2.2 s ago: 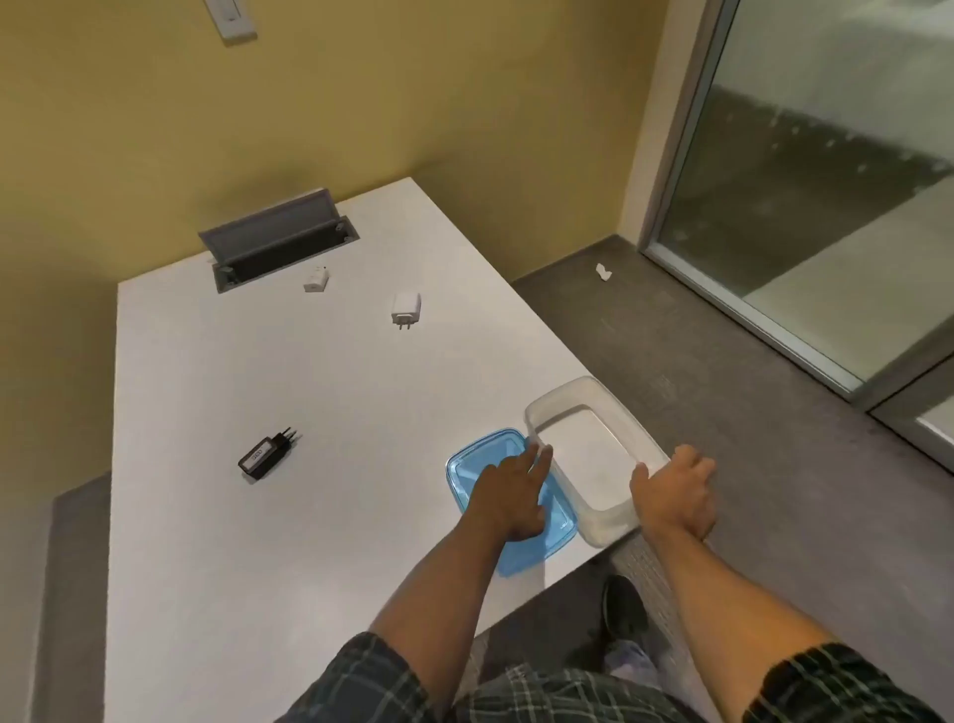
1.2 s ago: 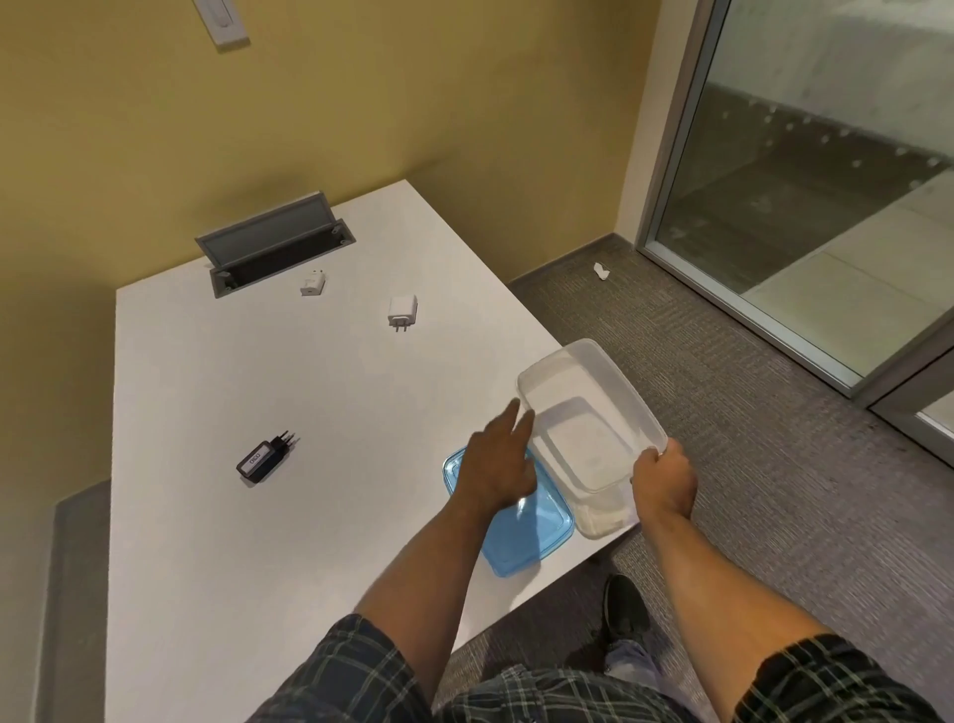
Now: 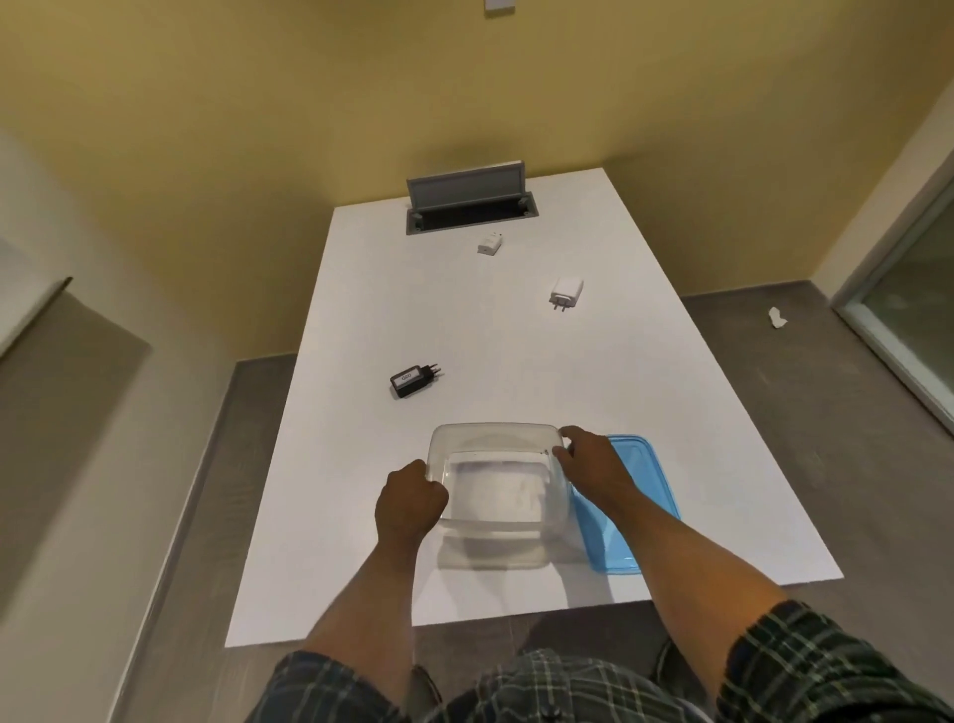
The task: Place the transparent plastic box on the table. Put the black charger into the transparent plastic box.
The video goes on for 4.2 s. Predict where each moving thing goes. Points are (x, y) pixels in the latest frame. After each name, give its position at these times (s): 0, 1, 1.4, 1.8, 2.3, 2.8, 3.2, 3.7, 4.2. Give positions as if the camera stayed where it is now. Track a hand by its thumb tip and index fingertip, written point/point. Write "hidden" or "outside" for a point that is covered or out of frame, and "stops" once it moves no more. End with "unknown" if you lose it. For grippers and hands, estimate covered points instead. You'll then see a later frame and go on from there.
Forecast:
transparent plastic box: (499, 480) (497, 492) (499, 492) (497, 505) stops
left hand: (425, 494)/(429, 490) (425, 513)/(425, 519) (423, 488)/(422, 508) (415, 460)/(392, 431) (398, 450)/(374, 423) stops
right hand: (558, 447)/(560, 437) (561, 461)/(557, 442) (552, 453)/(559, 448) (511, 418)/(516, 402) (439, 407)/(446, 388) (408, 387)/(415, 370) (386, 373)/(406, 371) (408, 380)/(408, 378) (422, 375)/(425, 356)

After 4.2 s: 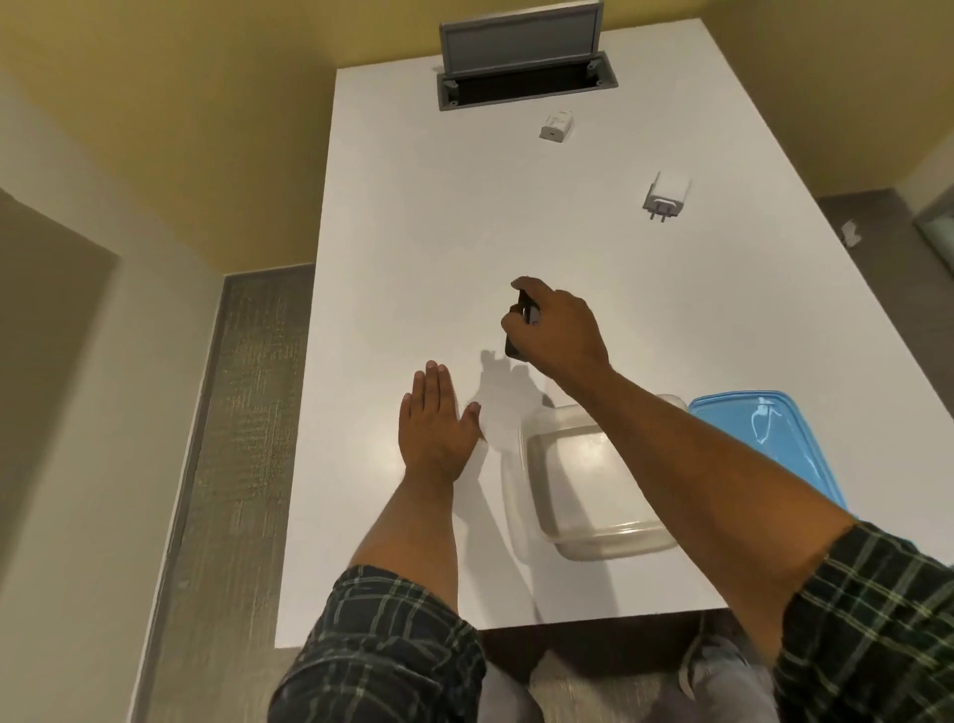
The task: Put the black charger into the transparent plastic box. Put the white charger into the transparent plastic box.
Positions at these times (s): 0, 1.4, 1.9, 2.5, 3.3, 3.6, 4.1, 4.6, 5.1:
black charger: (520, 325) (554, 483) stops
large white charger: (666, 194) (666, 194) (666, 194) (666, 194) (666, 194) (666, 194) (666, 194) (653, 195) (647, 222)
left hand: (468, 404)/(436, 369) (474, 436)/(446, 403) (475, 435)/(446, 399) (499, 379)/(479, 337) (565, 316)/(540, 285) (558, 298)/(538, 270) (562, 276)/(539, 246) stops
right hand: (518, 315)/(515, 285) (546, 469)/(544, 457) (539, 461)/(551, 450) (572, 349)/(594, 360) (657, 283)/(661, 252) (669, 261)/(675, 222) (663, 196)/(698, 171) (648, 205)/(668, 185) (636, 225)/(659, 209)

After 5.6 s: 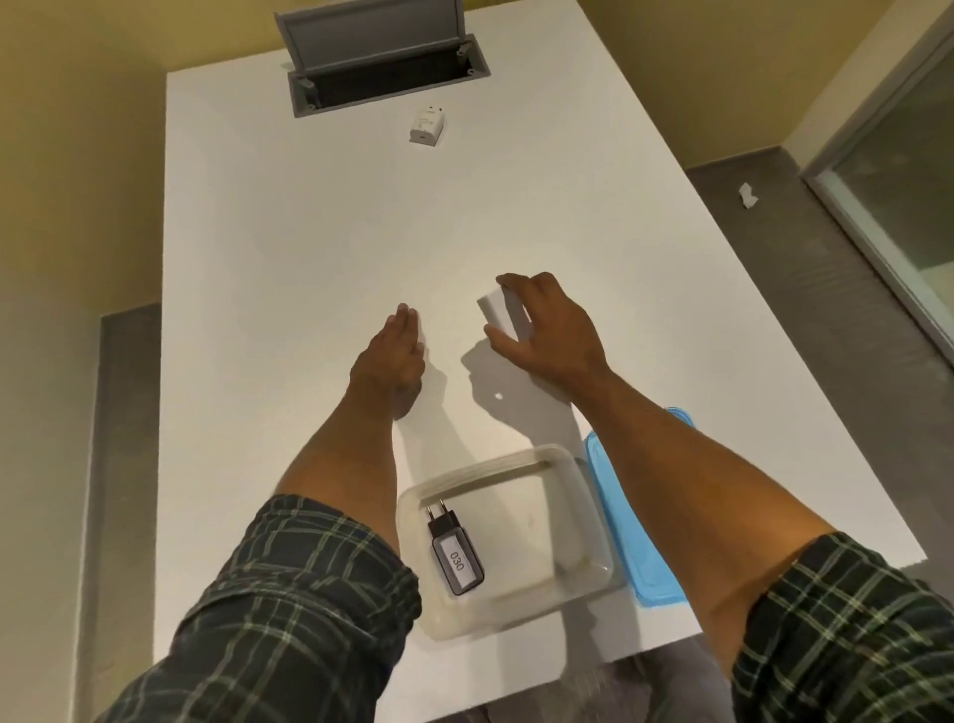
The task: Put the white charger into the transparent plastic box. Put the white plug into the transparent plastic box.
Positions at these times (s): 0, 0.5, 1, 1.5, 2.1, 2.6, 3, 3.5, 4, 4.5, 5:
large white charger: (502, 312) (480, 434) (485, 527) (505, 550) (498, 539) (494, 530) stops
left hand: (412, 344)/(406, 311) (369, 465)/(367, 418) (392, 552)/(364, 503) (406, 576)/(371, 527) (403, 575)/(371, 526) (404, 574)/(371, 525) (403, 574)/(371, 525) (400, 575)/(368, 527) (378, 501)/(355, 457) (397, 420)/(369, 382) (400, 332)/(383, 303)
right hand: (493, 329)/(506, 284) (478, 481)/(463, 398) (509, 576)/(470, 502) (532, 548)/(480, 541) (527, 545)/(477, 517) (495, 590)/(484, 500) (489, 595)/(476, 502) (473, 565)/(486, 527) (468, 421)/(470, 380) (482, 351)/(473, 309) (463, 271)/(450, 236)

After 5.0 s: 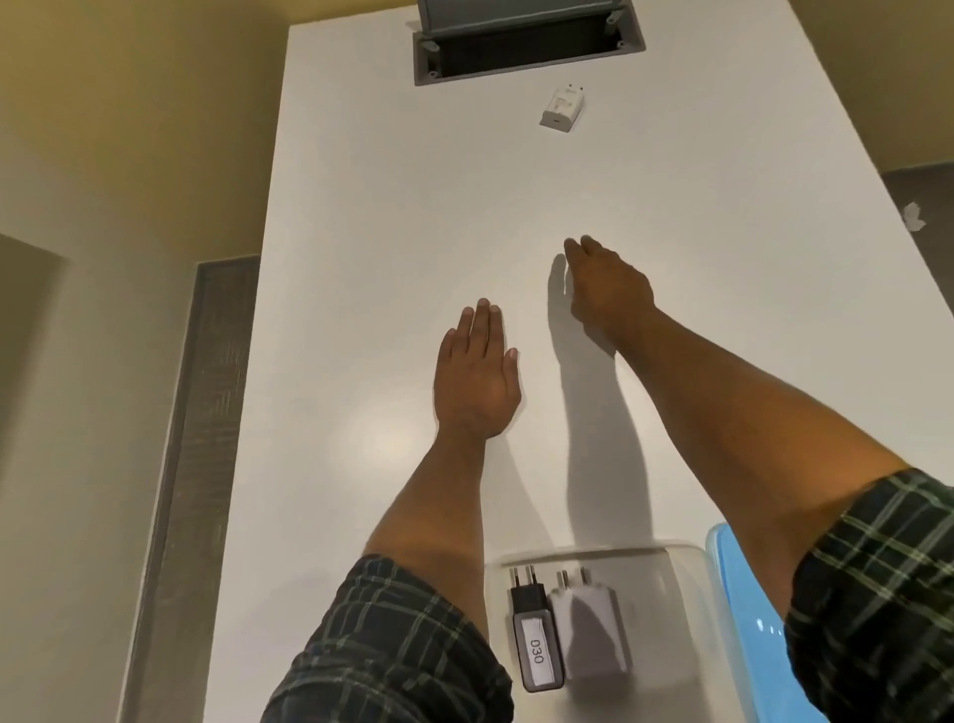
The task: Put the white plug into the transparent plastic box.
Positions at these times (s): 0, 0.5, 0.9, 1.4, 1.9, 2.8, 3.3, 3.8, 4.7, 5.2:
small white plug: (562, 107) (562, 107) (562, 107) (561, 97) (569, 126) (608, 267) (614, 342) (665, 466) (653, 638) (635, 603)
left hand: (506, 352)/(490, 314) (507, 297)/(497, 258) (505, 271)/(492, 234) (505, 264)/(491, 226) (505, 264)/(490, 228) (505, 318)/(491, 283) (469, 435)/(452, 395) (468, 581)/(445, 522) (475, 655)/(455, 580) (476, 654)/(455, 582)
right hand: (589, 291)/(579, 247) (565, 245)/(573, 149) (551, 188)/(560, 101) (527, 189)/(545, 85) (529, 191)/(566, 134) (616, 273)/(617, 273) (614, 347)/(625, 322) (644, 472)/(662, 442) (635, 646)/(606, 582) (644, 630)/(627, 596)

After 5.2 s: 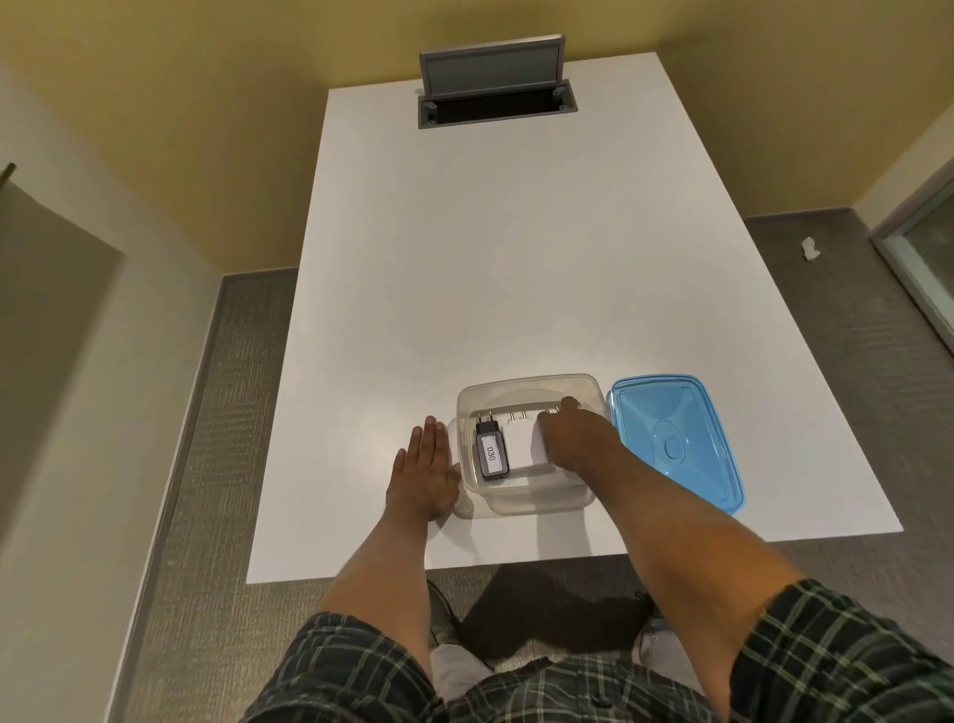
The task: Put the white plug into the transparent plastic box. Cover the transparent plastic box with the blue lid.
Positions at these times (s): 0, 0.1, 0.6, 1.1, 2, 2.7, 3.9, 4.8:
blue lid: (674, 444) (674, 444) (674, 444) (674, 444) (678, 447) (674, 439) (534, 352) (528, 424)
left hand: (452, 467)/(438, 426) (451, 467)/(438, 426) (455, 469)/(437, 428) (447, 402)/(443, 422) (646, 427)/(637, 413) (660, 419)/(638, 411) (464, 356)/(475, 348) (462, 398)/(460, 426)
right hand: (560, 437)/(552, 426) (562, 438)/(554, 425) (560, 437)/(550, 410) (557, 408)/(555, 407) (721, 437)/(728, 426) (734, 414)/(726, 409) (590, 347)/(598, 329) (592, 391)/(599, 384)

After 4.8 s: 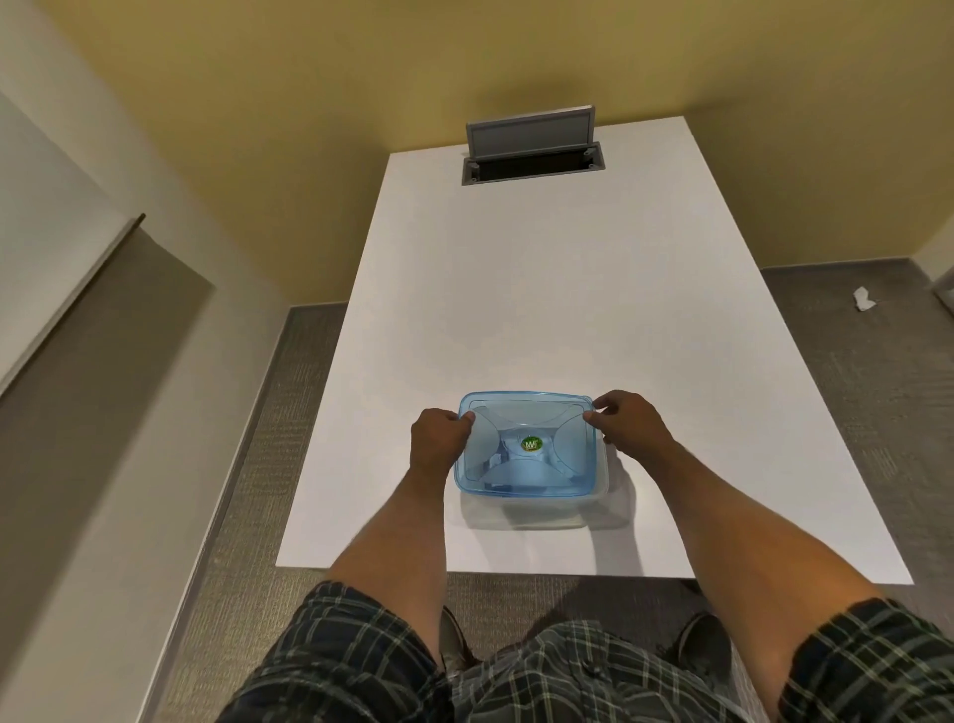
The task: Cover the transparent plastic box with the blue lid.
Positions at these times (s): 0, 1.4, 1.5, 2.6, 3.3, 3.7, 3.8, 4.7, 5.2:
left hand: (469, 415)/(466, 439) (481, 421)/(468, 434) (481, 421)/(468, 437) (502, 493)/(473, 398) stops
right hand: (587, 416)/(596, 412) (596, 406)/(603, 415) (596, 408)/(607, 420) (599, 412)/(596, 400) (588, 449)/(595, 420) (593, 450)/(598, 426) (593, 450)/(600, 426) (586, 495)/(598, 398) (588, 495)/(594, 397)

